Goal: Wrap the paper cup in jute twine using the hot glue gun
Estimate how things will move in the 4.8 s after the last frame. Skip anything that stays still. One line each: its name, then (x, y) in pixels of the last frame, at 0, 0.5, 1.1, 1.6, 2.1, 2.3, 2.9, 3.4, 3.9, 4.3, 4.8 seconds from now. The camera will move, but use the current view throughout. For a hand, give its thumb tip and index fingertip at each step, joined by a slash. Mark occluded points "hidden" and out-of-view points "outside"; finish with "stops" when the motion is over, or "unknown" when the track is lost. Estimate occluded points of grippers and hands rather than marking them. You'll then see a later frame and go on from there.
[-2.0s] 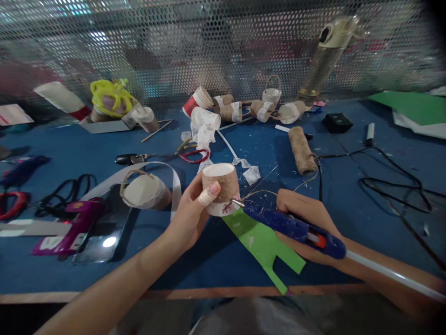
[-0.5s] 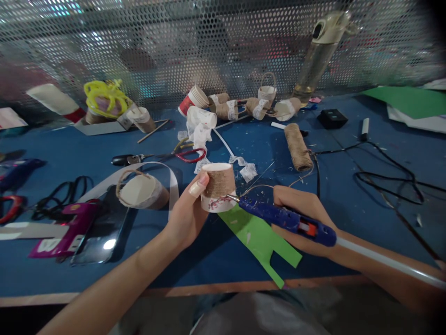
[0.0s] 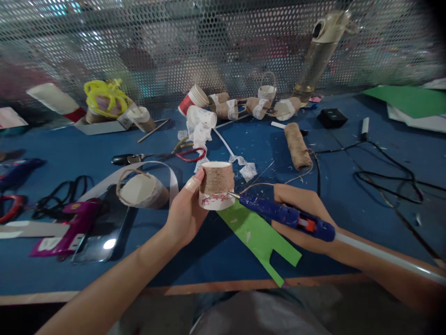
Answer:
paper cup partly wrapped in jute twine: (217, 185) (217, 184) (219, 184) (228, 189) (226, 187) (226, 188) (226, 191) (229, 193) (233, 195) (236, 197) (240, 200)
blue hot glue gun: (284, 215) (284, 214) (304, 195) (290, 196) (305, 197) (309, 195) (308, 185) (300, 181) (294, 179) (291, 179) (288, 180)
left hand: (201, 167)/(218, 166) (201, 167)/(213, 165) (202, 165)/(215, 165) (215, 171)/(229, 172) (221, 174)/(228, 174) (221, 175)/(228, 174) (221, 177)/(226, 178) (220, 177)/(232, 176) (221, 179)/(234, 178) (222, 181)/(236, 179) (225, 186)/(238, 182)
right hand: (272, 219)/(289, 219) (270, 219)/(289, 217) (275, 197)/(285, 201) (260, 212)/(266, 200) (268, 201)/(277, 201) (271, 201)/(278, 198) (267, 195)/(279, 192) (263, 193)/(271, 194) (263, 194)/(269, 197) (262, 195)/(268, 197) (261, 199)/(267, 197)

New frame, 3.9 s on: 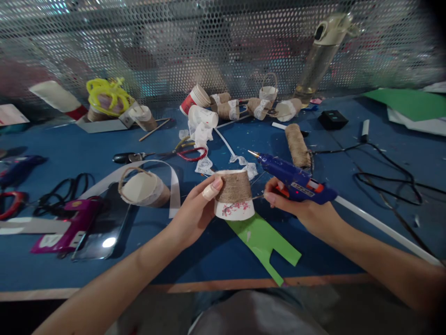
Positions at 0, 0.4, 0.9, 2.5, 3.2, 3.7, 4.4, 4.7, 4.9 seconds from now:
paper cup partly wrapped in jute twine: (234, 195) (237, 196) (241, 199) (220, 180) (220, 186) stops
blue hot glue gun: (295, 180) (292, 180) (288, 180) (326, 185) (311, 199) (298, 219) (292, 222) (291, 219) (290, 218)
left hand: (223, 178)/(235, 178) (223, 180)/(237, 179) (227, 185)/(239, 182) (207, 169)/(222, 166) (211, 173)/(225, 169) (211, 175)/(223, 165) (215, 177)/(222, 165) (211, 175)/(217, 162) (209, 174)/(220, 163)
right hand: (263, 194)/(269, 197) (262, 195)/(269, 196) (261, 198)/(268, 197) (279, 202)/(291, 201) (276, 198)/(292, 206) (277, 219)/(295, 221) (279, 218)/(293, 219) stops

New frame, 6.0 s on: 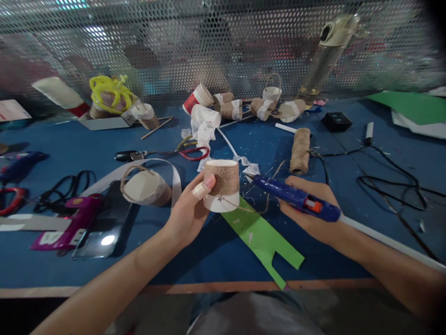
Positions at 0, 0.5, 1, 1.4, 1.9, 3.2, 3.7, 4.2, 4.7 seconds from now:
paper cup partly wrapped in jute twine: (222, 185) (229, 188) (228, 188) (229, 189) (231, 191) (238, 196) (240, 197) (242, 200) (249, 201)
blue hot glue gun: (295, 197) (296, 210) (310, 227) (317, 210) (307, 191) (296, 187) (293, 188) (291, 190) hidden
left hand: (213, 174)/(223, 170) (231, 181)/(233, 170) (238, 187)/(227, 173) (238, 187)/(228, 175) (236, 188)/(229, 175) (236, 190)/(239, 179) (237, 193)/(238, 181) (240, 198)/(241, 185) (255, 228)/(248, 184)
right hand: (282, 203)/(295, 208) (263, 219)/(266, 212) (272, 225)/(284, 221) (272, 212)/(280, 208) (270, 203)/(281, 205) (265, 201)/(274, 206) (265, 202)/(276, 204) (263, 204)/(277, 204) unknown

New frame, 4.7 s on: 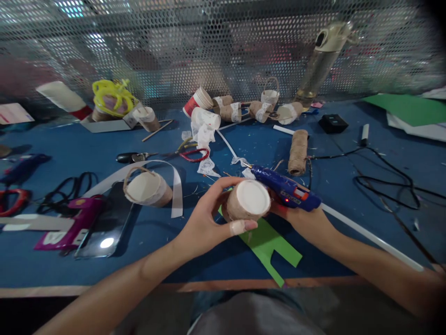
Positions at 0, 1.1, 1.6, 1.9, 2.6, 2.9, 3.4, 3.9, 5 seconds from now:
paper cup partly wrapped in jute twine: (247, 201) (238, 192) (229, 183) (223, 184) (221, 184) (223, 185) (220, 184) (219, 183) (229, 187)
blue hot glue gun: hidden (295, 194) (295, 204) (302, 208) (296, 227) (294, 229) (294, 223) (294, 217) (305, 206)
left hand: (254, 227)/(247, 185) (234, 192)/(238, 175) (215, 170)/(231, 166) (215, 174)/(226, 170) (220, 180)/(224, 165) (223, 183)/(224, 167) (217, 179)/(220, 163) (211, 174)/(217, 163) (229, 183)/(227, 173)

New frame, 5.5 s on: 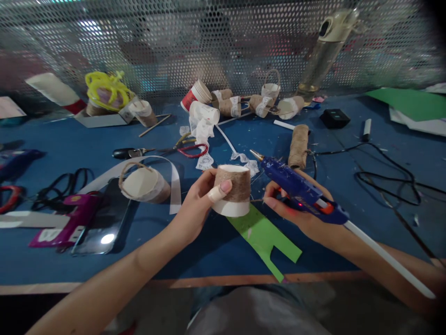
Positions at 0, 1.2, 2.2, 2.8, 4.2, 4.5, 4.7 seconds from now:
paper cup partly wrapped in jute twine: (231, 190) (239, 192) (228, 182) (218, 176) stops
blue hot glue gun: (301, 190) (284, 185) (305, 208) (296, 210) hidden hidden (292, 215)
left hand: (230, 180)/(230, 178) (238, 189)/(243, 178) (216, 167)/(232, 166) (209, 165)/(224, 161) (212, 170)/(224, 159) (210, 168)/(222, 158) (208, 168)/(224, 162)
right hand: (264, 200)/(274, 198) (260, 199)/(266, 193) (265, 228)/(275, 217) (272, 210)/(283, 214) unknown

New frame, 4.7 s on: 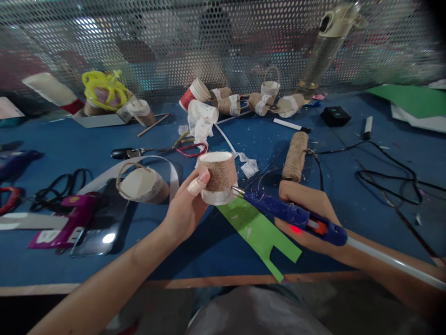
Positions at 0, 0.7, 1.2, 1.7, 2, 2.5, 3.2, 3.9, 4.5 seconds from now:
paper cup partly wrapped in jute twine: (218, 178) (219, 178) (219, 178) (222, 179) (220, 178) (218, 177) (230, 182) (233, 187) (238, 191)
blue hot glue gun: (292, 215) (291, 219) (291, 214) (291, 220) (291, 218) (293, 197) (295, 203) (298, 187) (295, 186)
left hand: (207, 168)/(223, 162) (213, 171)/(222, 156) (212, 168)/(225, 165) (213, 169)/(226, 162) (211, 168)/(226, 165) (208, 166)/(222, 161) (226, 176)/(231, 167) (228, 179)/(235, 170) (229, 183)/(239, 176)
right hand: (275, 214)/(295, 217) (276, 224)/(295, 217) (275, 213)/(296, 216) (274, 220)/(292, 219) (275, 217)/(294, 218) (279, 200)/(292, 207) (260, 213)/(266, 204) (263, 198)/(273, 200) (261, 196)/(271, 198)

